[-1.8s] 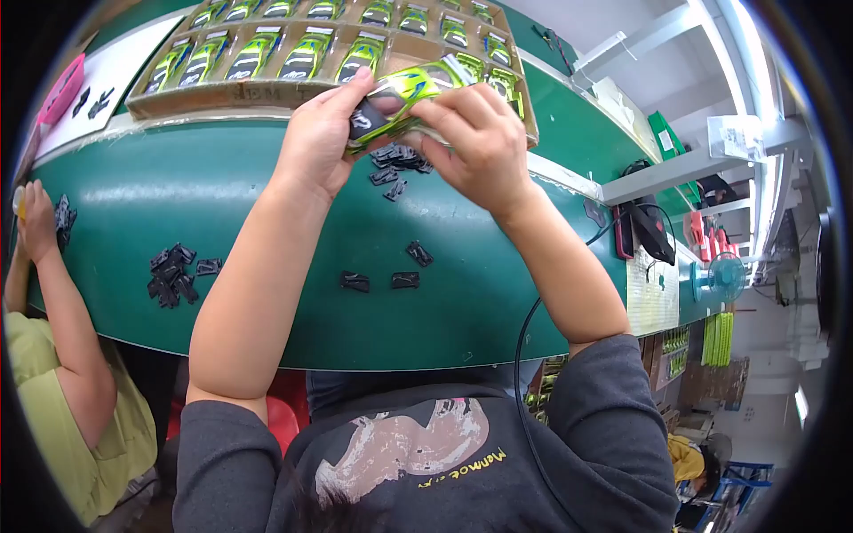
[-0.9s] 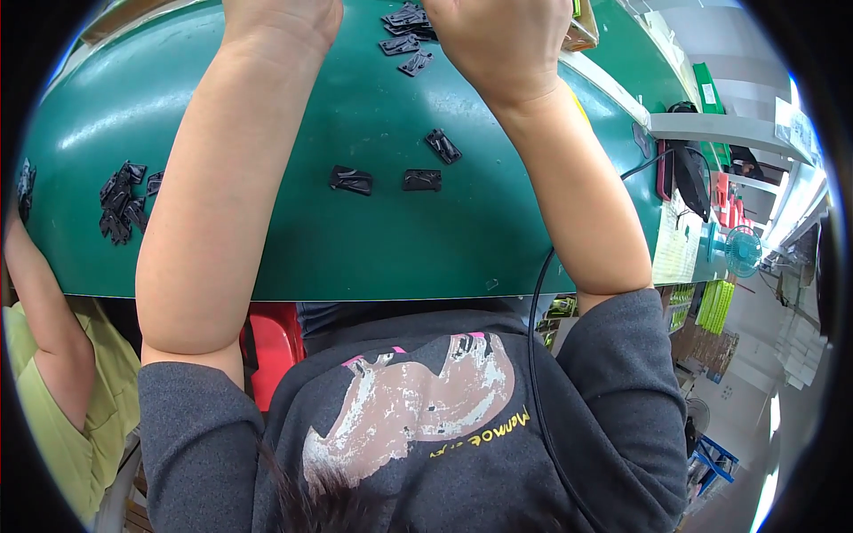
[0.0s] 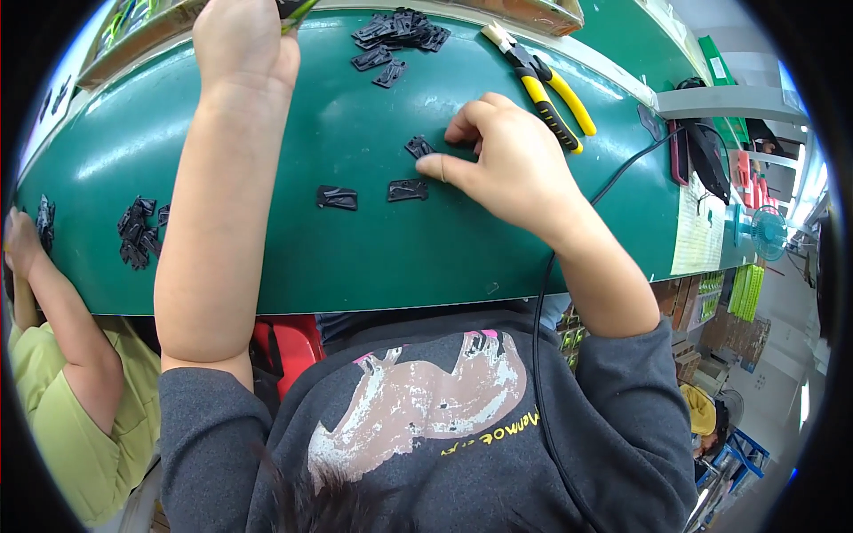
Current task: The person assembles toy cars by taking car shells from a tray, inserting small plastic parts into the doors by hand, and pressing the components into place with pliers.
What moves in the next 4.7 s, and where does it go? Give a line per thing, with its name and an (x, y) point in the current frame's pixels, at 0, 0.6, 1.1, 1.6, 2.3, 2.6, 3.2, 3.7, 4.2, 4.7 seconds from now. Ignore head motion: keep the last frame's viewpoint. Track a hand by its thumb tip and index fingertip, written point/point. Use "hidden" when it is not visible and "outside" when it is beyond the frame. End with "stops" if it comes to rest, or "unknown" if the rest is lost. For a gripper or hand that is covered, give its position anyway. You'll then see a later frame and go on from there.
green toy car shell: (296, 11) (425, 32) (467, 62) (467, 65) (504, 42) (496, 39) (482, 42) (476, 46) (469, 29) outside
black plastic door insert: (421, 149) (500, 78) (466, 104) (470, 119) (516, 99) (510, 99) (491, 95) (481, 98) (471, 84) outside
left hand: outside outside/(374, 5) (402, 7)/(418, 24) (380, 12)/(410, 33) (452, 91)/(483, 76) (447, 93)/(479, 75) (424, 83)/(452, 10) (421, 69)/(444, 13) (395, 56)/outside outside
right hand: (433, 160)/(461, 145) (500, 84)/(500, 85) (474, 110)/(460, 106) (452, 135)/(471, 114) (498, 110)/(520, 92) (498, 113)/(516, 101) (482, 122)/(504, 97) (474, 118)/(493, 102) (470, 107)/(484, 83) (390, 87)/(418, 68)

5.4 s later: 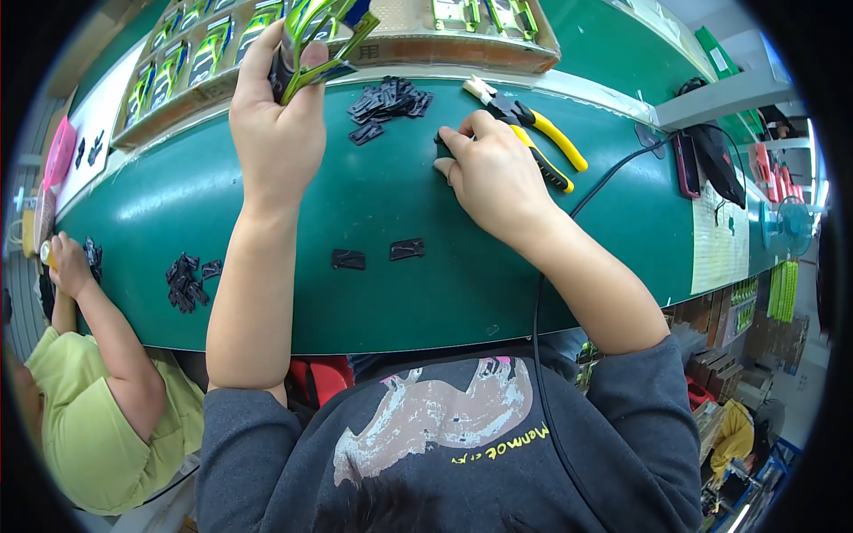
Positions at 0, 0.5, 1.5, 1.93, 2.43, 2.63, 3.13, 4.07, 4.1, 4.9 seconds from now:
green toy car shell: (320, 37) (413, 80) (489, 223) (493, 228) (500, 249) (494, 247) (434, 109) (412, 104) (410, 104) (465, 116)
black plastic door insert: (336, 72) (358, 154) (452, 262) (453, 270) (460, 296) (454, 298) (363, 104) (356, 93) (353, 95) hidden
black plastic door insert: (444, 144) (486, 115) (495, 161) (493, 169) (490, 181) (489, 181) (456, 152) (448, 139) (449, 138) hidden
left hand: (320, 45)/(301, 25) (374, 92)/(364, 46) (451, 206)/(467, 119) (452, 200)/(480, 138) (450, 235)/(487, 194) (442, 238)/(481, 195) (389, 149)/(439, 134) (381, 131)/(430, 130) (381, 132)/(431, 130) (442, 152)/(467, 149)
right hand: (449, 159)/(453, 142) (493, 127)/(490, 120) (511, 171)/(524, 157) (501, 176)/(501, 159) (505, 182)/(500, 168) (503, 183)/(497, 170) (475, 165)/(477, 148) (477, 154)/(487, 132) (475, 155)/(485, 134) (491, 163)/(491, 150)

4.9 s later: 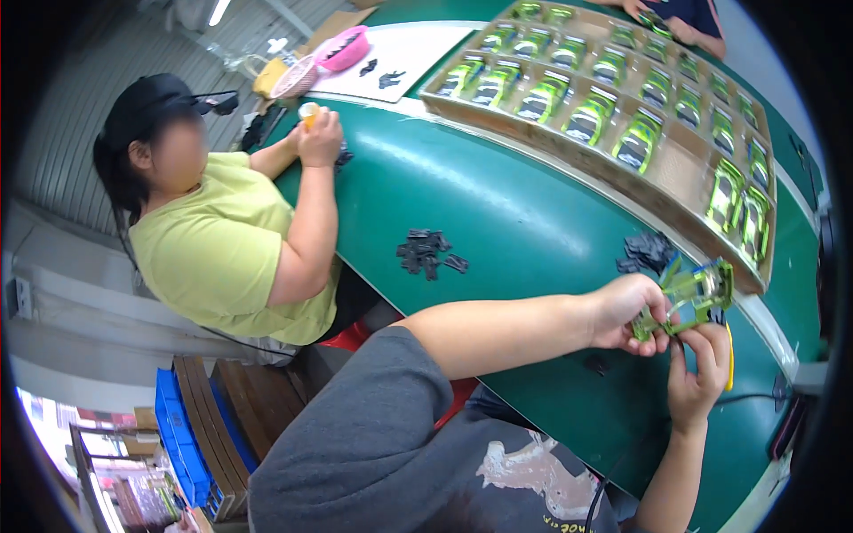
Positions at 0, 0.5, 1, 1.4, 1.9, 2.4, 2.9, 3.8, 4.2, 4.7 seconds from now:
green toy car shell: (684, 298) (690, 305) (648, 275) (632, 265) (675, 325) (676, 332) (678, 336) (682, 339) (687, 346) (699, 338)
left hand: (656, 314)/(669, 322) (662, 320)/(671, 333) (612, 272)/(632, 285) (605, 273)/(627, 280) (645, 341)/(661, 340) (647, 349)/(663, 343) (650, 354)/(667, 347) (651, 360)/(666, 353) (656, 360)/(669, 353) (666, 360)/(678, 352)
right hand: (677, 343)/(684, 336) (678, 346)/(682, 338) (651, 333)/(658, 337) (643, 328)/(646, 313) (667, 362)/(673, 355) (665, 368)/(673, 362) (667, 374)/(675, 362) (666, 375)/(676, 361) (670, 373)/(677, 362) (679, 372)/(690, 360)

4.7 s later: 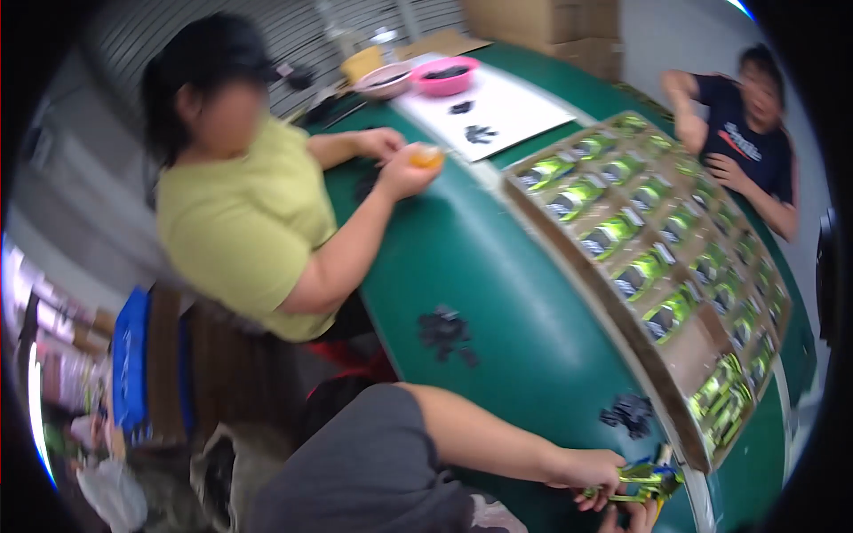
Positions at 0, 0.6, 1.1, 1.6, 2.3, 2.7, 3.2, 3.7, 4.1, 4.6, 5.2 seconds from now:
green toy car shell: (637, 482) (638, 477) (645, 475) (626, 463) (632, 432) (581, 514) (578, 514) stops
black plastic door insert: hidden hidden hidden hidden (625, 401) (548, 516) (551, 517) (556, 522) (555, 515) (552, 514) (554, 522)
black plastic door insert: hidden hidden hidden hidden (620, 462) (614, 491) (610, 493) (611, 500) (614, 491) (611, 491) (608, 499)
left hand: (602, 491)/(615, 486) (604, 488)/(615, 488) (617, 485)/(620, 489) (600, 460)/(611, 469) (608, 433)/(623, 442) (578, 476)/(643, 470) (581, 487)/(651, 461) (586, 488)/(655, 464) (585, 490)/(653, 453) (586, 475)/(653, 457) (580, 496)/(649, 472)
right hand: (609, 503)/(622, 497) (619, 492)/(626, 485) (623, 496)/(626, 494) (607, 487)/(607, 486) (638, 470)/(635, 457) (619, 499)/(632, 480) (602, 497)/(616, 488) (600, 500)/(612, 496) (613, 498)/(625, 490) (608, 499)/(621, 498) (598, 499)/(608, 495)

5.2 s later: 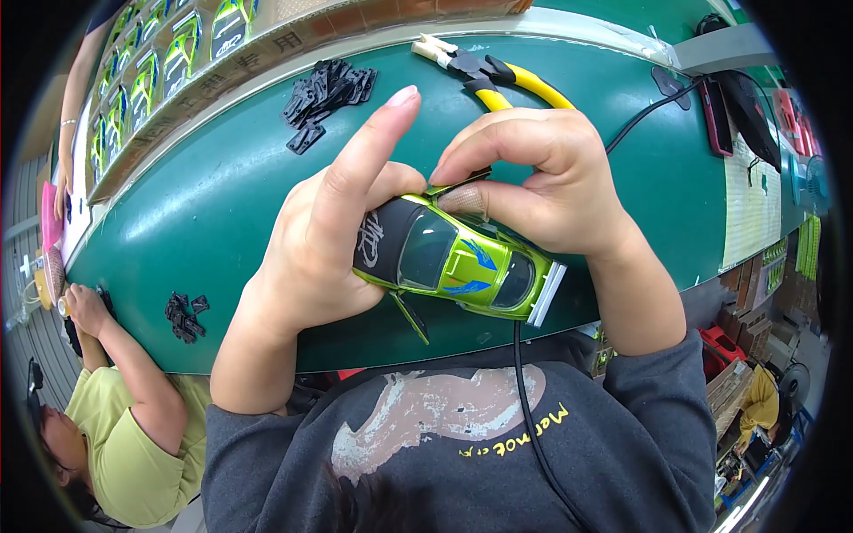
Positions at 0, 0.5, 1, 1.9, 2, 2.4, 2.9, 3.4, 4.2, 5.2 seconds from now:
green toy car shell: (453, 260) (440, 198) (430, 183) (393, 143) (392, 148) (398, 137) (387, 136) (352, 103) (400, 143) (332, 115)
black plastic door insert: (412, 316) hidden hidden hidden hidden hidden hidden (379, 188) hidden hidden
black plastic door insert: (461, 180) (426, 133) (411, 127) (355, 103) (348, 100) (318, 90) (313, 90) (291, 71) hidden hidden
left hand: (426, 226)/(407, 90) (385, 186)/(356, 53) (374, 172)/(314, 59) (336, 164)/(212, 121) (337, 166)/(208, 124) (346, 166)/(208, 123) (344, 160)/(178, 137) (317, 144)/(224, 87) (343, 176)/(356, 105) (302, 142)/(306, 129)
right hand: (449, 197)/(449, 178) (479, 234)/(459, 58) (431, 254)/(403, 86) (409, 226)/(411, 216) (411, 232)/(409, 223) (413, 216)/(407, 204) (404, 217)/(401, 203) (407, 207)/(425, 164) (409, 235)/(436, 49) (474, 132)/outside

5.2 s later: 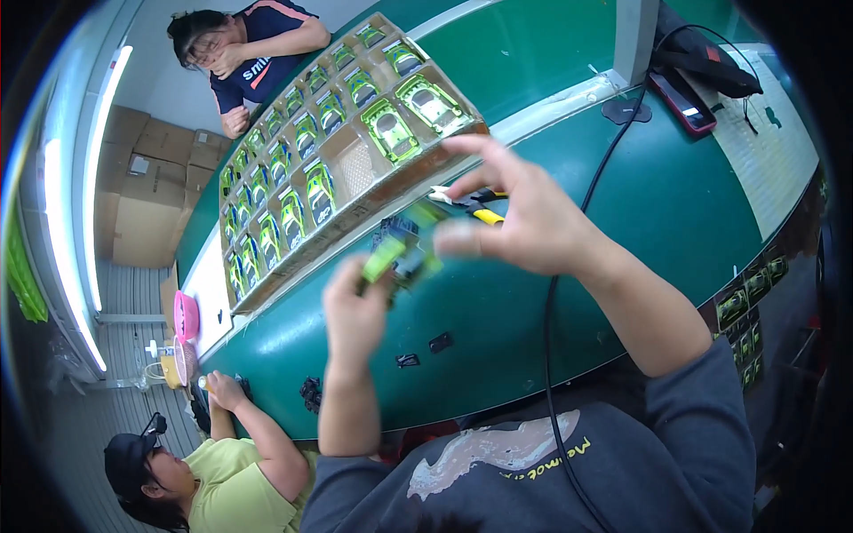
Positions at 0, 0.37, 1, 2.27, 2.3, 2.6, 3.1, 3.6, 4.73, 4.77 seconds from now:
green toy car shell: (400, 251) (333, 169) (349, 160) hidden hidden hidden hidden hidden hidden hidden
green toy car shell: (320, 193) (313, 192) (303, 190) (502, 333) (504, 330) (441, 259) (407, 249) (369, 233) (427, 250) (426, 249)
black plastic door insert: (440, 342) (440, 342) (440, 342) (440, 342) (440, 342) (440, 342) (440, 342) (440, 342) (427, 290) (426, 290)
left hand: (382, 272)/(382, 264) (316, 178)/(318, 176) (312, 179)/(284, 193) (458, 328)/(469, 256) (462, 331)/(474, 259) (411, 293)/(407, 256) (385, 281)/(371, 248) (359, 271)/(329, 243) (401, 286)/(384, 250) (401, 286)/(384, 250)
right hand: (438, 252)/(452, 145) (439, 221)/(453, 163) (448, 224)/(455, 191) (497, 291)/(491, 278) (497, 287)/(493, 272) (471, 255)/(453, 235) (437, 312)/(424, 292) (448, 343)/(439, 329) (443, 283)/(440, 276) (443, 283)/(440, 277)

